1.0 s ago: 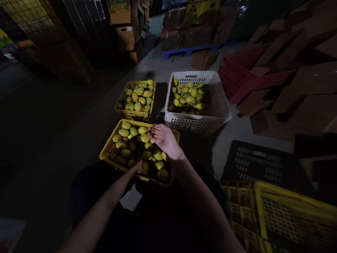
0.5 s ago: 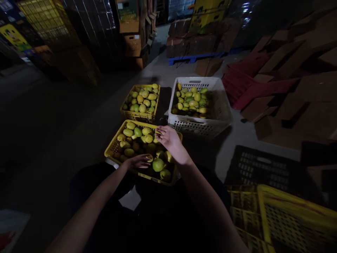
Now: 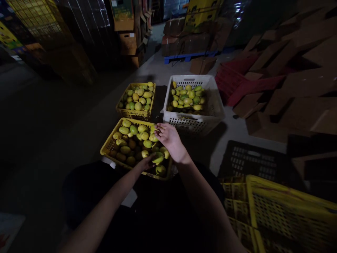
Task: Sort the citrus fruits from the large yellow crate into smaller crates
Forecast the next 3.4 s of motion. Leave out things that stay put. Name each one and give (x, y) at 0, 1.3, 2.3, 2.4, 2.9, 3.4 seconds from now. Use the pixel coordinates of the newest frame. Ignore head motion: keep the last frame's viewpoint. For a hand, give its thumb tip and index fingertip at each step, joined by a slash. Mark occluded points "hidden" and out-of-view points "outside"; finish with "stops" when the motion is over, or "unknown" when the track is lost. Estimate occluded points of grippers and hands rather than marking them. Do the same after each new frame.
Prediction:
large green citrus fruit: (157, 158) (174, 122) (175, 117) (175, 117) (162, 121) hidden
round yellow citrus fruit: hidden hidden hidden hidden (136, 130) (133, 121)
left hand: (160, 161)/(160, 159) (126, 154)/(124, 155) (143, 164)/(147, 152) (144, 164)/(147, 153) (132, 123)/(141, 131) (134, 119)/(137, 119)
right hand: (159, 125)/(160, 124) (183, 112)/(172, 114) (184, 109)/(173, 113) (183, 109)/(172, 113) (167, 112)/(161, 116) unknown

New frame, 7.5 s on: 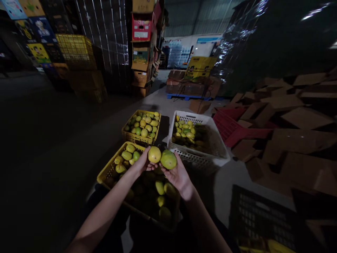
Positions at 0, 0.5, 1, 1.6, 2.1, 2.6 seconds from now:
large green citrus fruit: (168, 160) (174, 154) (173, 153) (172, 153) (168, 159) (167, 156)
round yellow citrus fruit: (154, 155) (156, 147) (157, 148) (156, 148) (153, 151) (147, 148)
left hand: (152, 143)/(157, 161) (161, 156)/(152, 140) (160, 160)/(154, 140) (156, 146)/(156, 143) (152, 142)/(155, 144) (141, 140)/(150, 142)
right hand: (172, 150)/(164, 156) (165, 155)/(176, 149) unknown

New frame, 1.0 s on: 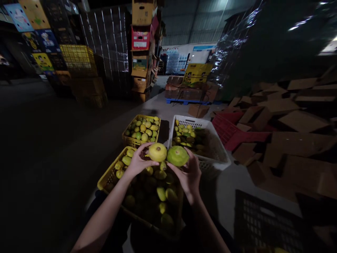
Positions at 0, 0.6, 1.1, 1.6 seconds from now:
large green citrus fruit: (173, 158) (173, 158) (169, 163) (168, 161)
round yellow citrus fruit: (157, 153) (157, 153) (153, 155) (148, 153)
left hand: (160, 165)/(154, 145) (157, 151)/(156, 147) (153, 147)/(155, 148) (142, 144)/(150, 147)

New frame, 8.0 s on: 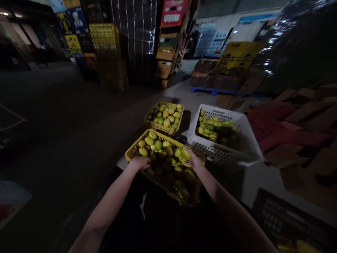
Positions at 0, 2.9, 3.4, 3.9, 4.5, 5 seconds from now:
oval green citrus fruit: hidden (156, 141) (161, 141) (166, 143) (168, 151) (166, 143)
bumpy yellow-green citrus fruit: (186, 153) (194, 153) hidden hidden (191, 156) (190, 149)
left hand: (149, 168)/(148, 166) (155, 134)/(161, 136) (158, 135)/(165, 136) (163, 133)/(169, 132) (169, 138)/(173, 144) (164, 136)/(169, 132)
right hand: (186, 148)/(188, 151) (200, 144)/(199, 146) unknown

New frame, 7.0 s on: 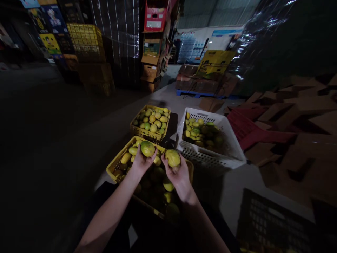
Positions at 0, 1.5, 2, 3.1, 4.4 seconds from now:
bumpy yellow-green citrus fruit: (173, 157) (211, 172) (215, 175) (171, 153) (171, 149)
oval yellow citrus fruit: hidden hidden hidden (145, 144) (152, 142)
left hand: (142, 145)/(147, 141) (163, 173)/(161, 168) (173, 195)/(179, 185) (150, 146)/(146, 142) (145, 141)/(151, 139)
right hand: (176, 154)/(172, 149) (216, 167)/(214, 166) (219, 168)/(218, 168) (165, 155)/(175, 149) (176, 151)/(175, 147)

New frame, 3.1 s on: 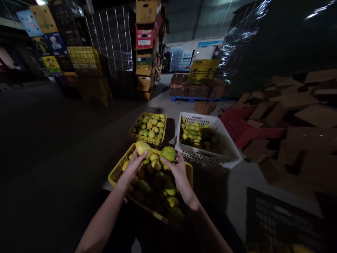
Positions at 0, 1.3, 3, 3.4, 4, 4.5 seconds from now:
bumpy yellow-green citrus fruit: (168, 155) (167, 151) (160, 153) (150, 154) (148, 150) (152, 151)
oval yellow citrus fruit: (143, 149) (149, 147) (151, 162) (147, 170) (174, 158) (173, 160)
left hand: (148, 150)/(144, 147) (143, 146)/(148, 144) (146, 155)/(149, 148) (149, 160)/(146, 156) (156, 155)/(147, 144) (153, 156)/(151, 145)
right hand: (162, 158)/(171, 151) (172, 152)/(171, 149) (151, 163)/(158, 147) (143, 173)/(145, 158) (171, 159)/(176, 155) (166, 160)/(175, 158)

